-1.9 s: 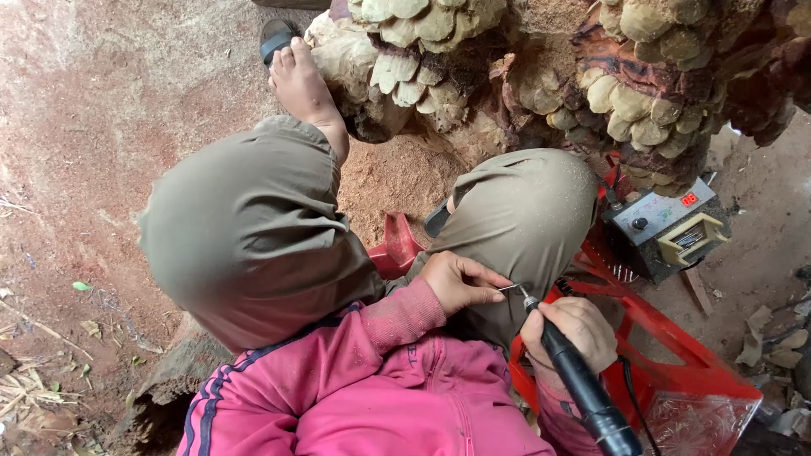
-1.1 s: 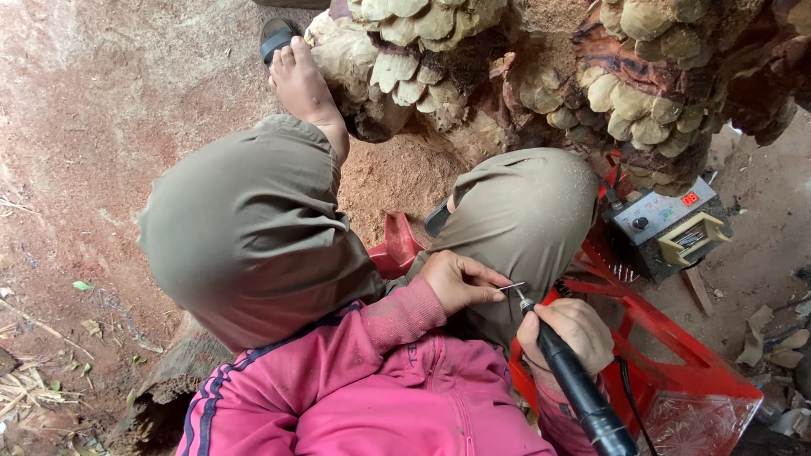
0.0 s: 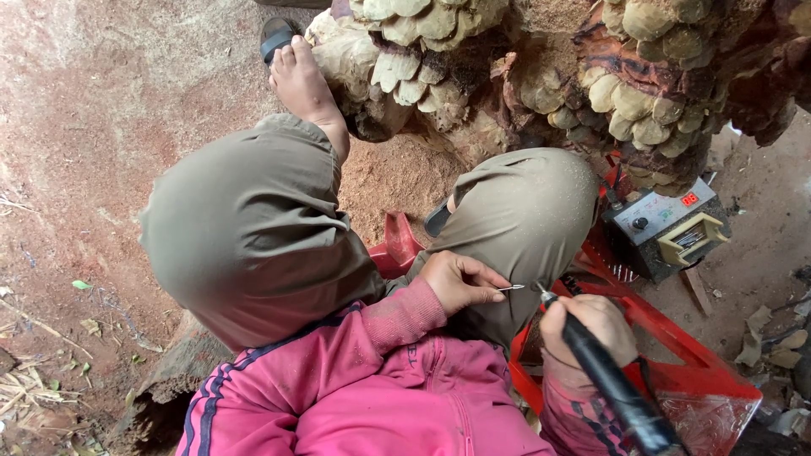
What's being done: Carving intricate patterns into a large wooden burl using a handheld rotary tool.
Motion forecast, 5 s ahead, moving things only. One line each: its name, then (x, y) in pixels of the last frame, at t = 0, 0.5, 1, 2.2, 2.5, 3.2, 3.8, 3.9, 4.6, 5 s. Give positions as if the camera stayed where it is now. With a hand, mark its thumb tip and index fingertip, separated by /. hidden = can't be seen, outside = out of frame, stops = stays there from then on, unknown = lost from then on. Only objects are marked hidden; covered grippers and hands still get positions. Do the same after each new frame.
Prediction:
black handheld rotary tool: (608, 375) (598, 382) (567, 387) (585, 380) (564, 385) (586, 383) (601, 379) (618, 386) (618, 374) (595, 381)
right hand: (557, 301)/(561, 304) (549, 310)/(553, 313) (527, 312)/(535, 311) (546, 305)/(553, 306) (524, 311)/(530, 312) (547, 307)/(551, 311) (558, 306)/(562, 308) (571, 315)/(575, 315) (574, 313)/(580, 302) (545, 311)/(547, 306)

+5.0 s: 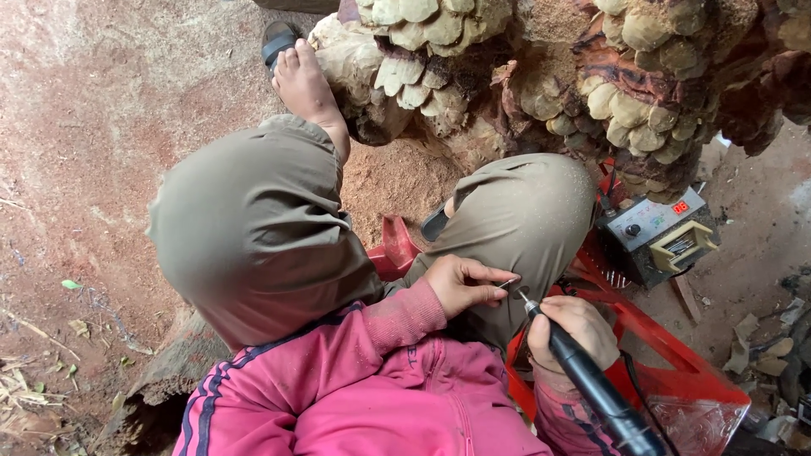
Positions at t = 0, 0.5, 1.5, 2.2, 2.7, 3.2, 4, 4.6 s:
black handheld rotary tool: (590, 380) (569, 380) (564, 380) (573, 377) (574, 379) (586, 374) (574, 377) (573, 376)
right hand: (543, 311)/(544, 306) (527, 309)/(530, 306) (526, 308)/(530, 306) (531, 304)/(536, 302) (530, 308)/(535, 306) (546, 303)/(548, 298) (530, 304)/(536, 302) (528, 306)/(531, 302)

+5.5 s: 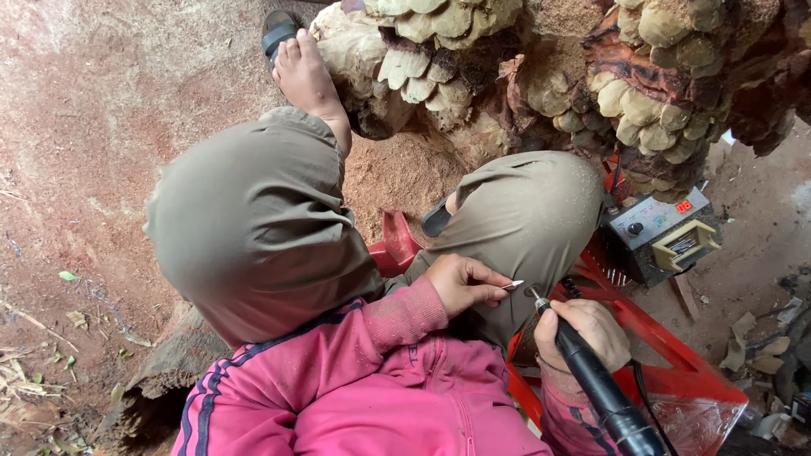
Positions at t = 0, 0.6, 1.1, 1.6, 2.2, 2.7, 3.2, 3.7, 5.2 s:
black handheld rotary tool: (593, 377) (579, 384) (582, 376) (587, 380) (597, 373) (608, 378) (589, 377) (575, 379) (597, 374)
right hand: (552, 307)/(554, 301) (539, 311)/(543, 307) (540, 304)/(543, 299) (538, 309)/(542, 303) (547, 306)/(549, 301) (556, 305)/(558, 301) (546, 308)/(548, 303) (534, 308)/(538, 303) (549, 306)/(551, 299)

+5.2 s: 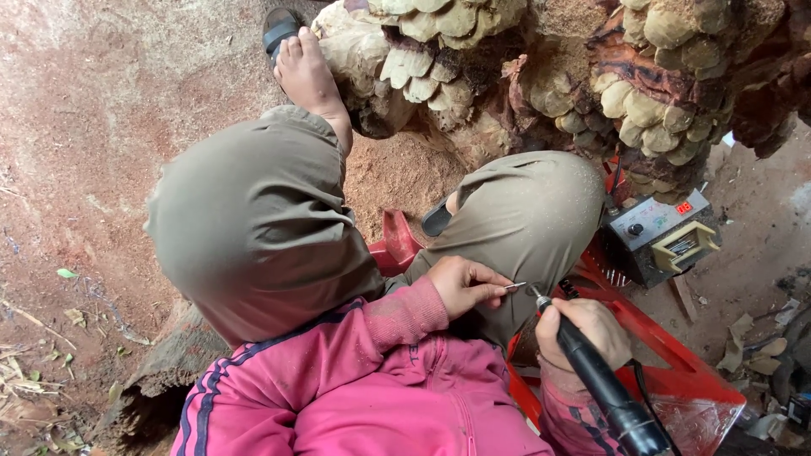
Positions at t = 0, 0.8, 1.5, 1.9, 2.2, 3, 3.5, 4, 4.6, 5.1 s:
black handheld rotary tool: (598, 375) (593, 379) (587, 376) (616, 376) (607, 361) (609, 354) (626, 349) (601, 348) (587, 344) (580, 343)
small thin metal carving bit: (514, 286) (514, 284) (512, 288) (514, 289) (511, 307) (515, 313) (504, 289) (498, 290) stops
left hand: (506, 292)/(513, 287) (504, 287)/(514, 287) (504, 289)/(514, 290) (503, 290)/(510, 295) (503, 307)/(504, 306) (505, 320)/(519, 296) (506, 285)/(507, 275) (499, 284)/(503, 273) stops
right hand: (550, 306)/(553, 299) (550, 308)/(551, 305) (544, 303)/(547, 300) (564, 310)/(568, 303) (528, 316)/(526, 302) (525, 316)/(521, 314) (547, 312)/(545, 314) (531, 298)/(539, 299) (518, 301)/(523, 302) (515, 301)/(518, 306)

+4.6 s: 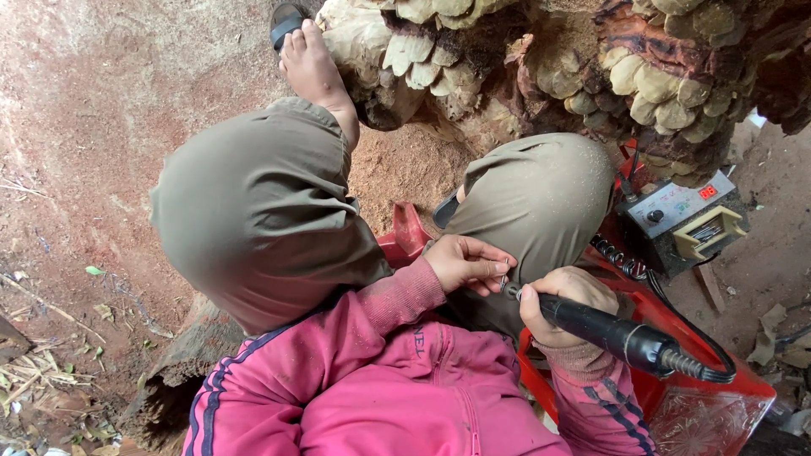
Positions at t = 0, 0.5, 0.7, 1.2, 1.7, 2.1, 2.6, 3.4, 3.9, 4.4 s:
black handheld rotary tool: (596, 328) (588, 327) (588, 326) (583, 329) (601, 346) (596, 360) (593, 353) (595, 353) (591, 344) (590, 343)
right hand: (524, 285)/(530, 287) (521, 285)/(524, 291) (522, 285)/(525, 289) (517, 285)/(521, 290) (532, 298)/(535, 302) (525, 310)/(528, 310) (529, 300)/(531, 302) (525, 305)/(530, 307) (524, 297)/(527, 300) (523, 296)/(528, 301)

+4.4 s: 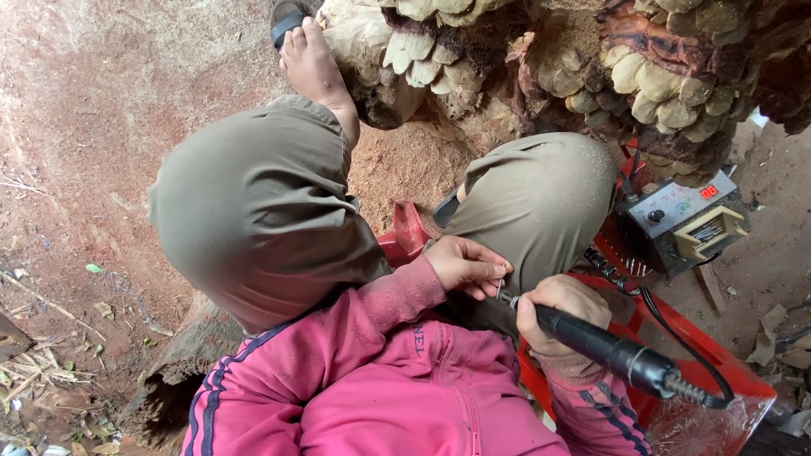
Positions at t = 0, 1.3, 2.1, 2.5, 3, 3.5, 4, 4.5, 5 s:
black handheld rotary tool: (590, 343) (594, 352) (597, 340) (591, 338) (594, 330) (585, 324) (583, 331) (594, 353) (589, 369)
right hand: (523, 296)/(528, 301) (526, 308)/(530, 308) (527, 295)/(532, 294) (522, 295)/(526, 297) (521, 290)/(529, 291) (520, 285)/(524, 292) (517, 293)/(521, 298) (528, 306)/(529, 308) (520, 312)/(525, 313)

